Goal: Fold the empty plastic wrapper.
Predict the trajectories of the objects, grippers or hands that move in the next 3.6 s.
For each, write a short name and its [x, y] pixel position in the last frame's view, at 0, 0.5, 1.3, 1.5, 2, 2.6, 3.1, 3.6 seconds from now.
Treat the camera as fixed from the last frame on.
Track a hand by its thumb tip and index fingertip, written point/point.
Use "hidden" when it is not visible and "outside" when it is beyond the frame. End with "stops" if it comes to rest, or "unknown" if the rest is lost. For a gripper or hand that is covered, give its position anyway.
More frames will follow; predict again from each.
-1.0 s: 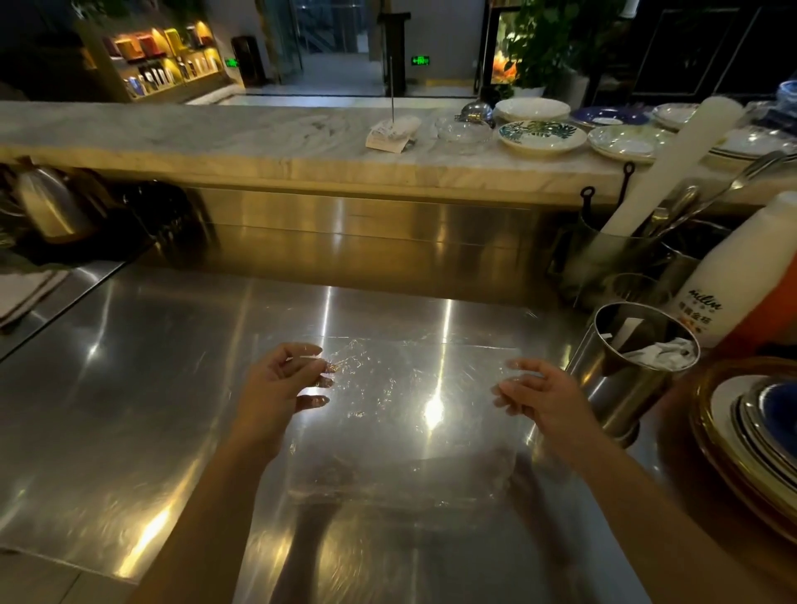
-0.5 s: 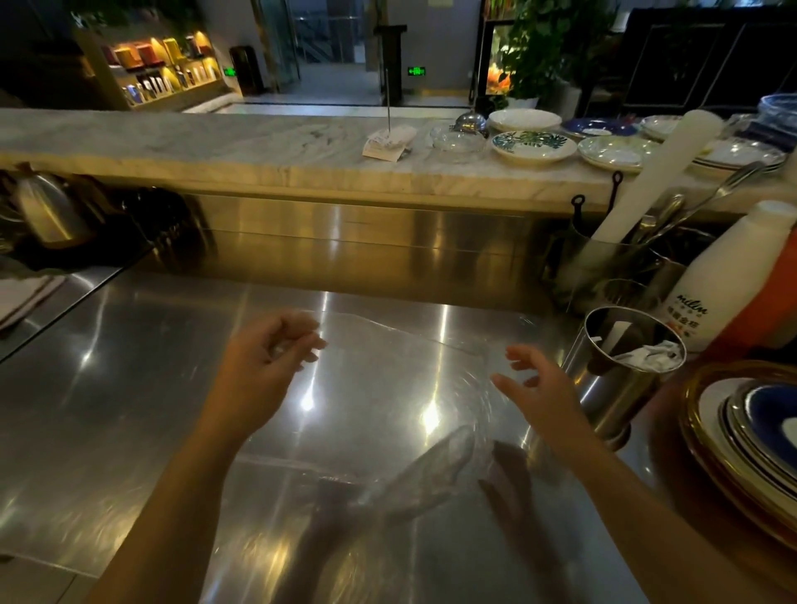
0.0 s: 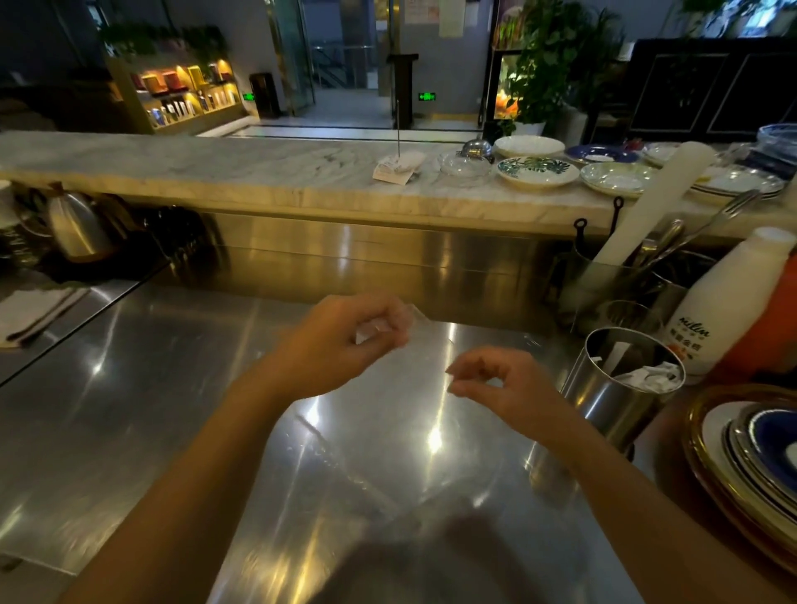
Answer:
clear plastic wrapper: [386, 411] [448, 347] [459, 378] [461, 381] [467, 461] [463, 459] [463, 427] [455, 431]
left hand: [405, 333]/[412, 327] [351, 292]/[383, 298] [400, 371]/[401, 368] [397, 371]/[397, 369] [369, 406]/[400, 412] [468, 459]/[472, 448] [440, 417]/[433, 405] [431, 447]/[412, 401]
right hand: [449, 384]/[446, 366] [521, 339]/[520, 330] [521, 377]/[514, 372] [523, 379]/[514, 375] [543, 407]/[537, 419] [517, 390]/[490, 372] [498, 433]/[491, 402] [484, 434]/[504, 393]

